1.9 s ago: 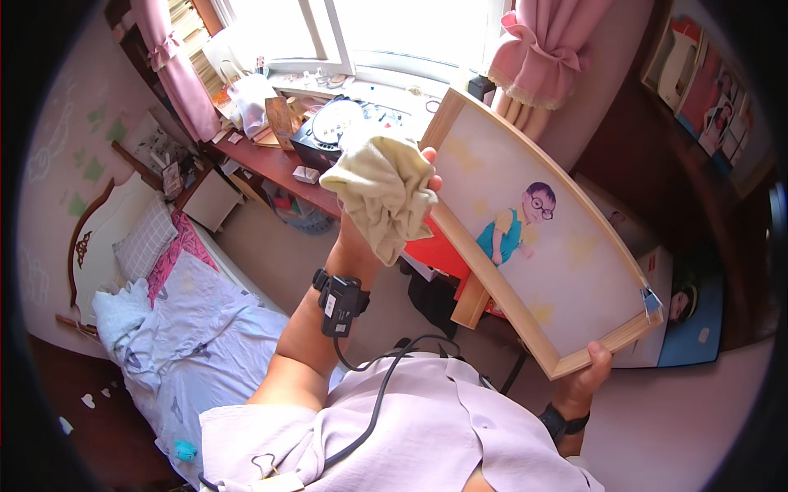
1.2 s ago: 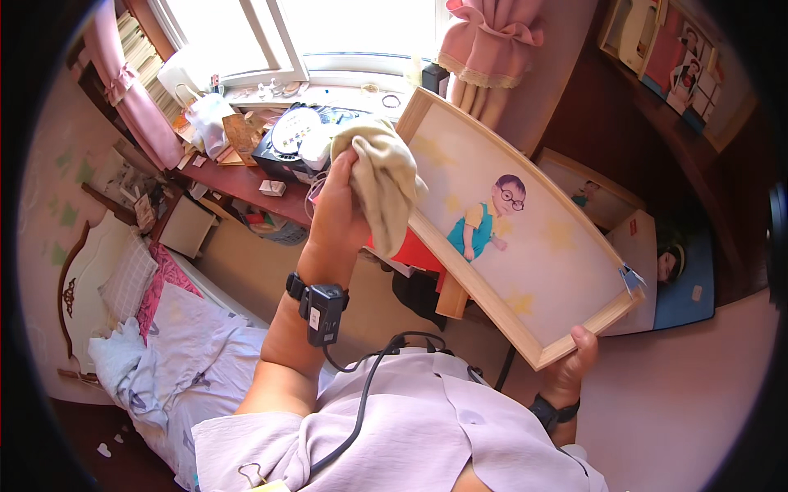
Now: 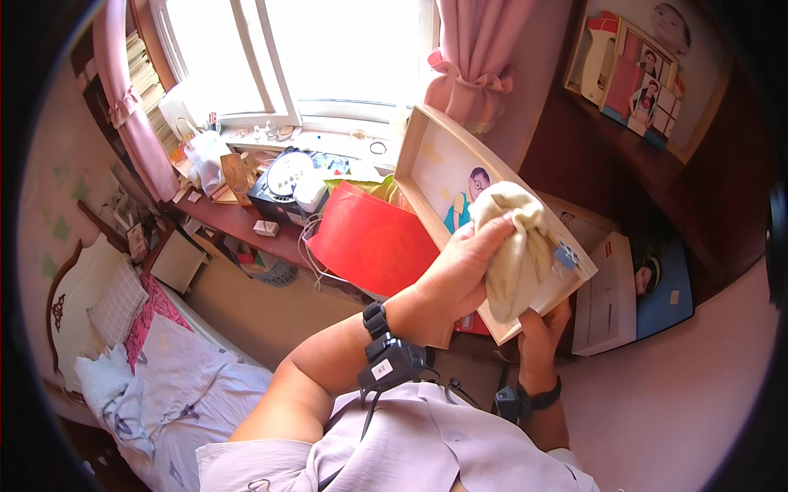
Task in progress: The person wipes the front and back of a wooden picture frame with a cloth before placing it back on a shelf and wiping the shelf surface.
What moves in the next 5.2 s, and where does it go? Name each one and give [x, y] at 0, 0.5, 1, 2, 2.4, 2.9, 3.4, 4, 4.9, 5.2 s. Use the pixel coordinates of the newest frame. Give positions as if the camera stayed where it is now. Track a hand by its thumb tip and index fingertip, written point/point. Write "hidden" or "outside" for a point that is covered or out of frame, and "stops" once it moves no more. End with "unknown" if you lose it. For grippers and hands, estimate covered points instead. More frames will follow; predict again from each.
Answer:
pale yellow cloth: [517, 246] [398, 192] [459, 188] [529, 291] [542, 278] [518, 231] [467, 194] [575, 219] [420, 124] [364, 247]
wooden picture frame with blue clip, child in glasses: [486, 215] [499, 227] [495, 221] [492, 246] [495, 243] [515, 256] [499, 269] [511, 273] [510, 267] [520, 252]
left hand: [507, 219]/[523, 213] [370, 153]/[402, 149] [456, 161]/[463, 158] [536, 292]/[555, 262] [558, 244]/[565, 241] [520, 230]/[527, 208] [468, 207]/[480, 167] [544, 227]/[577, 200] [416, 120]/[421, 123] [399, 195]/[407, 193]
right hand: [521, 305]/[538, 269] [562, 300]/[560, 266] [543, 319]/[555, 281] [568, 318]/[558, 274] [569, 314]/[560, 270] [559, 335]/[566, 294] [525, 342]/[541, 302] [549, 350]/[571, 312] [617, 376]/[611, 350] [623, 359]/[610, 345]

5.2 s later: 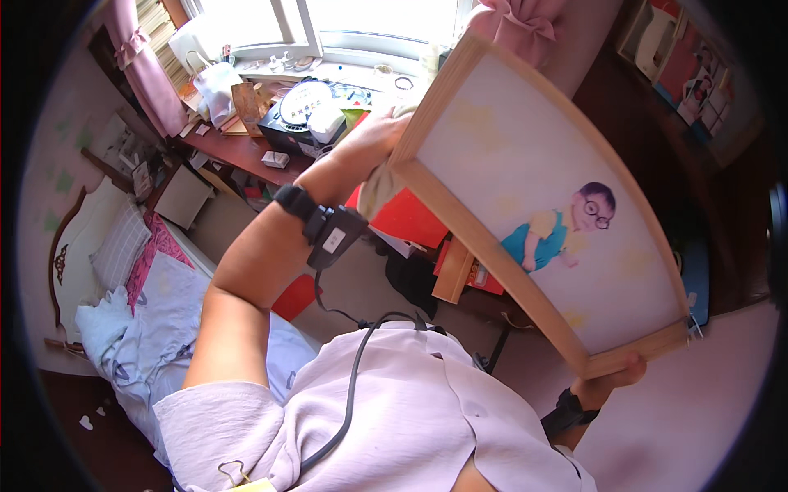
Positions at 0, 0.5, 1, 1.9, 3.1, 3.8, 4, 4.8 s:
pale yellow cloth: [382, 184] [413, 175] [498, 302] [502, 341] [516, 346] [518, 335] [521, 328] [576, 282]
wooden picture frame with blue clip, child in glasses: [548, 215] [585, 209] [535, 198] [569, 312] [564, 311] [569, 299] [574, 296] [580, 301]
left hand: [429, 130]/[437, 130] [394, 136]/[430, 153] [514, 286]/[513, 278] [542, 323]/[531, 331] [540, 331]/[538, 333] [542, 320]/[538, 323] [544, 311]/[542, 315] [579, 261]/[589, 256]
right hand: [635, 355]/[622, 335] [614, 354]/[636, 355] [570, 316]/[596, 294] [562, 387]/[583, 374] [541, 372]/[555, 365] [552, 360]/[562, 353] [554, 357]/[566, 351] [549, 376]/[572, 376]

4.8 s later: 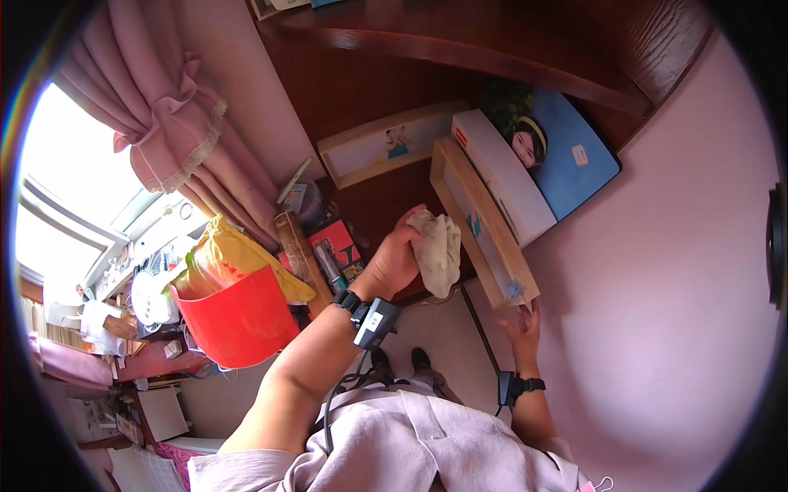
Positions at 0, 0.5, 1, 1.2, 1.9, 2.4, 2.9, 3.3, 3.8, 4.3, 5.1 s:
pale yellow cloth: [437, 250] [460, 299] [461, 270] [474, 267] [472, 265] [469, 265] [470, 270] [461, 267] [437, 270] [421, 279] [393, 330]
wooden picture frame, child with hands at mouth: [393, 144] [393, 144] [393, 144] [393, 144] [383, 150] [390, 147] [393, 149] [384, 140] [367, 140] [333, 180] [300, 447]
left hand: [420, 232]/[431, 212] [461, 306]/[472, 262] [338, 158]/[346, 159] [341, 150]/[353, 154] [332, 164]/[338, 164] [369, 152]/[356, 130] [379, 156]/[366, 139] [371, 145]/[355, 128] [344, 150]/[324, 127] [308, 192]/[278, 176] [261, 463]/[232, 434]
right hand: [505, 321]/[529, 300] [495, 317]/[477, 278] [468, 264]/[471, 244] [484, 261]/[487, 243] [479, 257]/[477, 240] [474, 257]/[471, 240] [474, 263]/[471, 246] [467, 261]/[461, 243] [443, 266]/[431, 249] [434, 256]/[414, 249] [430, 296]/[382, 284]

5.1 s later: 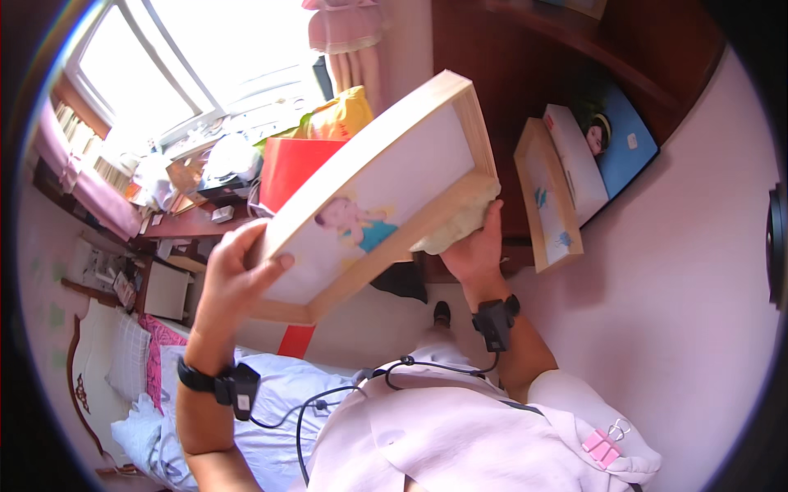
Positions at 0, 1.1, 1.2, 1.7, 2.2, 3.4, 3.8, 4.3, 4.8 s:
pale yellow cloth: [458, 224] [340, 188] [328, 179] [295, 234] [264, 170] [231, 173] [276, 297] [266, 296] [289, 229]
wooden picture frame, child with hands at mouth: [369, 209] [267, 270] [259, 262] [218, 270] [231, 274] [246, 252] [237, 275] [246, 256] [247, 259]
left hand: [288, 261]/[278, 229] [243, 340]/[246, 323] [240, 330]/[242, 316] [216, 321]/[221, 311] [251, 333]/[228, 323] [267, 314]/[232, 284] [239, 326]/[227, 307] [246, 305]/[233, 287] [247, 306]/[234, 288]
right hand: [500, 201]/[465, 181] [322, 201]/[314, 190] [315, 191]/[307, 184] [297, 254]/[284, 243] [252, 184]/[258, 155] [228, 195]/[231, 178] [299, 296]/[276, 291] [287, 303]/[254, 294] [283, 193]/[268, 213]

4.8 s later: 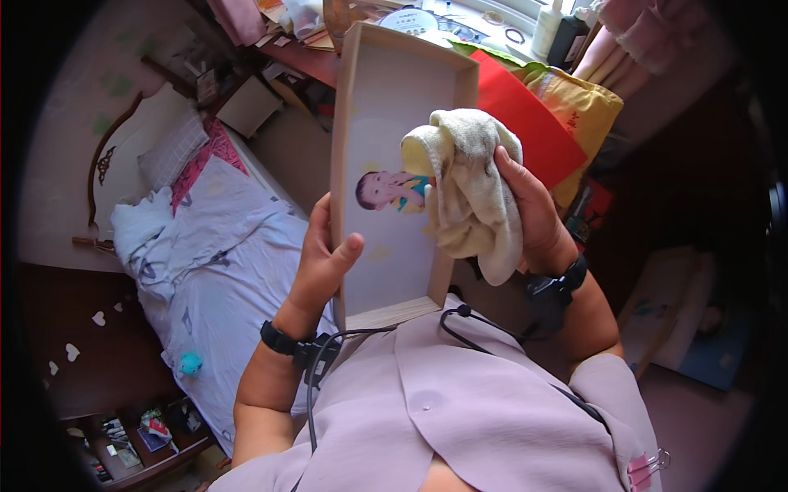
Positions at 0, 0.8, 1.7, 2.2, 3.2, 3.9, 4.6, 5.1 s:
pale yellow cloth: [470, 187] [479, 163] [447, 192] [477, 98] [395, 123] [474, 123] [460, 112] [452, 233]
wooden picture frame, child with hands at mouth: [396, 182] [390, 187] [391, 187] [409, 183] [418, 188] [426, 194] [426, 192] [375, 182]
left hand: [362, 237]/[348, 190] [360, 229]/[347, 192] [363, 237]/[346, 195] [376, 238]/[360, 192] [382, 242]/[369, 193] [394, 244]/[377, 193] [393, 244]/[376, 195] [333, 214]/[332, 190]
right hand: [496, 146]/[456, 147] [493, 177]/[494, 132] [435, 221]/[473, 154] [491, 117]/[499, 86] [398, 148]/[393, 105] [481, 125]/[478, 109] [461, 127]/[455, 95] [474, 250]/[447, 204]

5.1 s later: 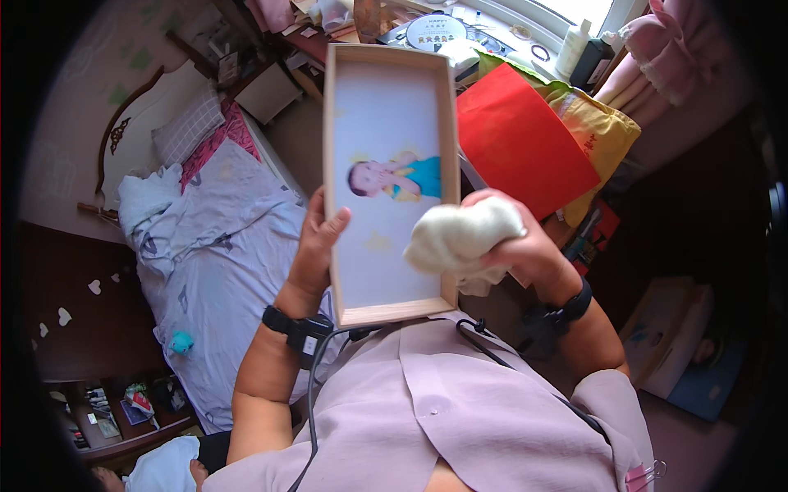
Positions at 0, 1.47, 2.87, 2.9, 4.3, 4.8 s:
pale yellow cloth: [463, 240] [451, 184] [295, 36] [302, 35] [388, 148] [397, 15]
wooden picture frame, child with hands at mouth: [392, 182] [474, 41] [499, 51] [500, 51] [515, 62] [466, 74]
left hand: [347, 209]/[348, 186] [381, 221]/[358, 163] [279, 61]/[286, 15] [280, 56]/[290, 10] [375, 170]/[400, 127] [352, 47]/[397, 3]
right hand: [483, 258]/[461, 211] [484, 132]/[473, 111] [512, 144]/[490, 170] [508, 148]/[487, 175] [487, 155]/[475, 134] [459, 173]/[454, 195]

